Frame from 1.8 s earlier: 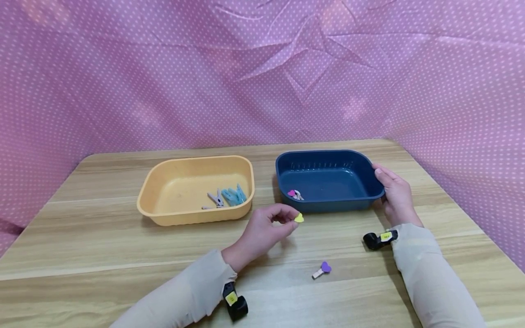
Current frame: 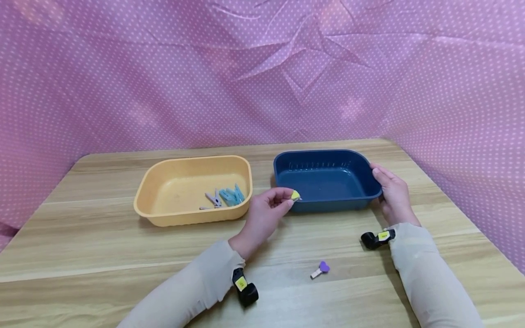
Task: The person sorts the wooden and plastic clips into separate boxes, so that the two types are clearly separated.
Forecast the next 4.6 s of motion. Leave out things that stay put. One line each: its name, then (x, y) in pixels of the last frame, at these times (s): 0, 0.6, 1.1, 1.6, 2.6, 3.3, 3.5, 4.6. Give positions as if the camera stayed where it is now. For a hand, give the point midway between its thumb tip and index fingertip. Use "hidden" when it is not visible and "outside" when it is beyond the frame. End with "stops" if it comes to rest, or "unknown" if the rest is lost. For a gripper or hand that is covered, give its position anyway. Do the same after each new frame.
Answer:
wooden clip with yellow heart: (294, 196) (294, 186) (294, 182) (296, 178) hidden hidden hidden hidden
left hand: (290, 197) (289, 188) (290, 183) (292, 178) (290, 181) (288, 185) (288, 188) (285, 198)

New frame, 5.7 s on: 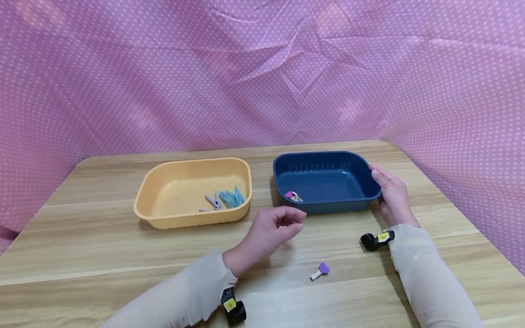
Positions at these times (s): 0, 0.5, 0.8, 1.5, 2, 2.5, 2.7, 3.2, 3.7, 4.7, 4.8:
left hand: (301, 222) (309, 234) (314, 242) (318, 256) (326, 263) (324, 267) (324, 269) (323, 271) (321, 271) (324, 276) (324, 275)

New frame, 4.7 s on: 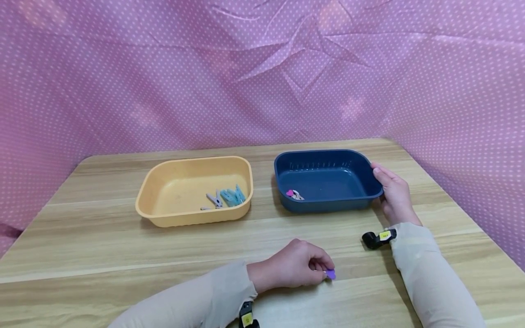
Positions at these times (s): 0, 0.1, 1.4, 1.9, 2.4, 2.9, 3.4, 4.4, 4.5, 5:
wooden clip with purple heart: (327, 273) (328, 273) (329, 258) (328, 250) (327, 243) (325, 232) (319, 221) (309, 207) (308, 204) (306, 197)
left hand: (325, 274) (326, 274) (326, 256) (326, 249) (324, 241) (321, 231) (317, 220) (307, 205) (306, 203) (303, 196)

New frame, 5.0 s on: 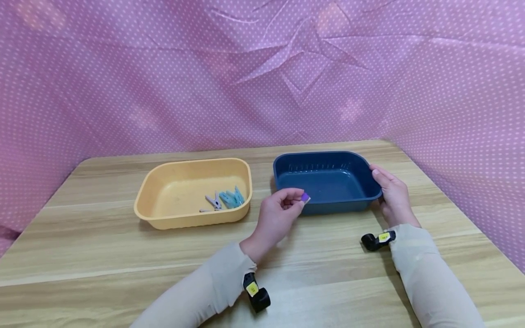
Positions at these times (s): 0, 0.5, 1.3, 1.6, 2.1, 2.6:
wooden clip with purple heart: (304, 199) (302, 194) (301, 188) (301, 184) (302, 178) hidden
left hand: (301, 197) (299, 192) (298, 187) (298, 183) (299, 176) (295, 176)

